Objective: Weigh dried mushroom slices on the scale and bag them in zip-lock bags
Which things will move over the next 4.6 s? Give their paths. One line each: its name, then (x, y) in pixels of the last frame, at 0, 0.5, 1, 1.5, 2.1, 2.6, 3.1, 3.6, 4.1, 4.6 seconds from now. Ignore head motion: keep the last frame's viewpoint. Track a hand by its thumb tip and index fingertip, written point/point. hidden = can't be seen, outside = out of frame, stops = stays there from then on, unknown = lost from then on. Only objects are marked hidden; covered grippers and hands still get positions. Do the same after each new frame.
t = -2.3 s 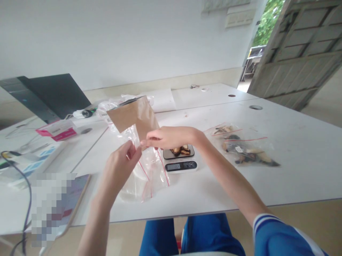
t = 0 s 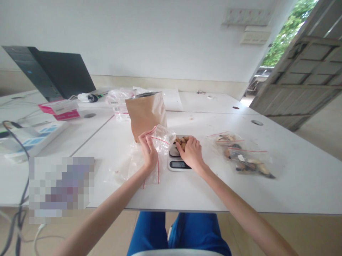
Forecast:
clear zip-lock bag with red seal: (162, 141) (162, 143) (163, 143) (162, 150) (158, 144) (155, 139) (154, 137) (155, 139) (133, 150) (140, 175)
large handful of dried mushroom slices: (184, 143) (185, 144) (188, 138) (170, 132) (162, 148) (158, 147) (157, 145) (159, 146) (142, 154) (149, 175)
small handful of dried mushroom slices: hidden hidden hidden hidden (171, 143) (171, 143) (173, 142) (160, 115) (145, 140) hidden
left hand: (147, 137)/(150, 134) (150, 139)/(152, 134) (151, 139)/(153, 135) (153, 139)/(154, 135) (148, 136)/(150, 134) (141, 136)/(145, 133) (138, 134)/(141, 131) (143, 138)/(145, 132) (124, 140)/(127, 137) (119, 163)/(123, 160)
right hand: (178, 143)/(187, 138) (183, 145)/(186, 140) (186, 137)/(186, 136) (165, 137)/(167, 137) (149, 123)/(156, 134) (149, 111)/(155, 120) (169, 143)/(167, 143) (163, 106)/(157, 116) (154, 146)/(145, 133) (164, 166)/(168, 140)

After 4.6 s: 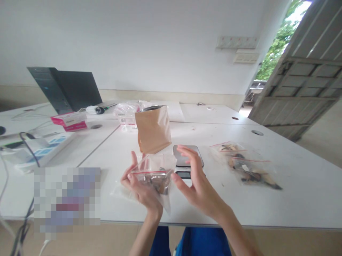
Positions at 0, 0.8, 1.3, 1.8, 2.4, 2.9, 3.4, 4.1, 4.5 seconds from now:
clear zip-lock bag with red seal: (155, 181) (182, 178) (184, 180) (185, 183) (182, 185) (183, 188) (184, 188) stops
large handful of dried mushroom slices: (158, 184) (185, 181) (182, 184) (184, 186) (181, 188) (183, 191) (183, 190) (186, 190) (187, 190)
left hand: (132, 172)/(135, 169) (160, 167)/(165, 168) (163, 166)/(167, 167) (165, 170)/(169, 176) (166, 171)/(167, 174) (166, 173)/(166, 175) (169, 174)/(172, 176) (171, 174)/(174, 174) (176, 176)/(177, 176)
right hand: (174, 175)/(177, 149) (192, 161)/(182, 161) (207, 166)/(202, 172) (209, 167)/(203, 174) (202, 173)/(199, 175) (201, 174)/(200, 177) (197, 176)/(195, 174) (200, 175)/(196, 174) (201, 175)/(198, 175)

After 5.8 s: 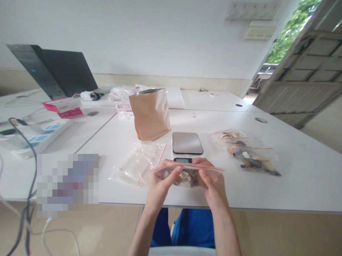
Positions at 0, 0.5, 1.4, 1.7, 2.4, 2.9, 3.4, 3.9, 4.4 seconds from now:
clear zip-lock bag with red seal: (188, 177) (191, 177) (188, 176) (186, 175) (211, 152) (222, 142) (224, 142) (220, 137) (200, 129)
large handful of dried mushroom slices: (188, 179) (192, 181) (189, 179) (185, 179) (211, 157) (222, 148) (219, 144) (211, 138) (201, 131)
left hand: (182, 166)/(181, 168) (188, 168)/(187, 167) (182, 162)/(185, 167) (169, 154)/(181, 170) (153, 151)/(175, 159) (148, 142)/(169, 153) (146, 125)/(165, 141) (146, 97)/(149, 89) (150, 92)/(148, 88)
right hand: (199, 168)/(194, 169) (195, 168)/(192, 170) (196, 163)/(189, 165) (201, 159)/(192, 168) outside (238, 123)/(241, 122) (210, 142)/(210, 141) (209, 131)/(208, 136) (203, 121)/(199, 121)

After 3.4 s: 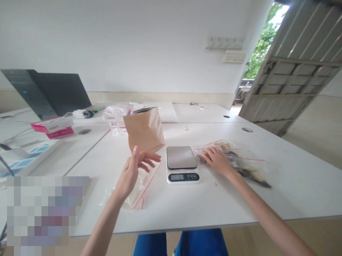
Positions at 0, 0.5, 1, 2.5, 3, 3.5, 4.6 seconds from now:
brown kraft paper pouch: (144, 129) (147, 134) (147, 132) (149, 148) (146, 149) (164, 147) (161, 140)
clear zip-lock bag with red seal: (213, 156) (210, 152) (194, 147) stops
large handful of dried mushroom slices: (209, 159) (201, 154) (191, 148) stops
left hand: (140, 146)/(159, 159) (139, 118)/(142, 111) (144, 112)/(142, 108) (155, 154)/(162, 156) (154, 149)/(156, 153) (154, 146)/(157, 150) (145, 139)/(147, 146)
right hand: (203, 155)/(203, 154) (201, 144)/(201, 149) (194, 135)/(191, 135) unknown

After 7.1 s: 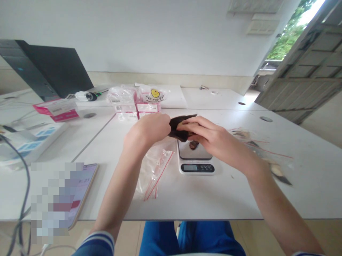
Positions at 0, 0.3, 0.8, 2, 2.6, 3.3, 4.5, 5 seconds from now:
brown kraft paper pouch: (174, 129) (167, 125) (167, 126) (169, 127) (170, 128) (168, 127) hidden (176, 136)
few tan and dark mushroom slices: (187, 133) (197, 152) (189, 152) (199, 151) (193, 146) (193, 151) stops
left hand: (160, 128)/(162, 132) (154, 122)/(154, 130) (154, 123)/(152, 129) (159, 122)/(156, 131) stops
right hand: (196, 137)/(174, 129) (206, 153)/(188, 149) (197, 153)/(184, 149) (204, 156)/(198, 146) (188, 140)/(185, 132) (199, 137)/(203, 136) unknown

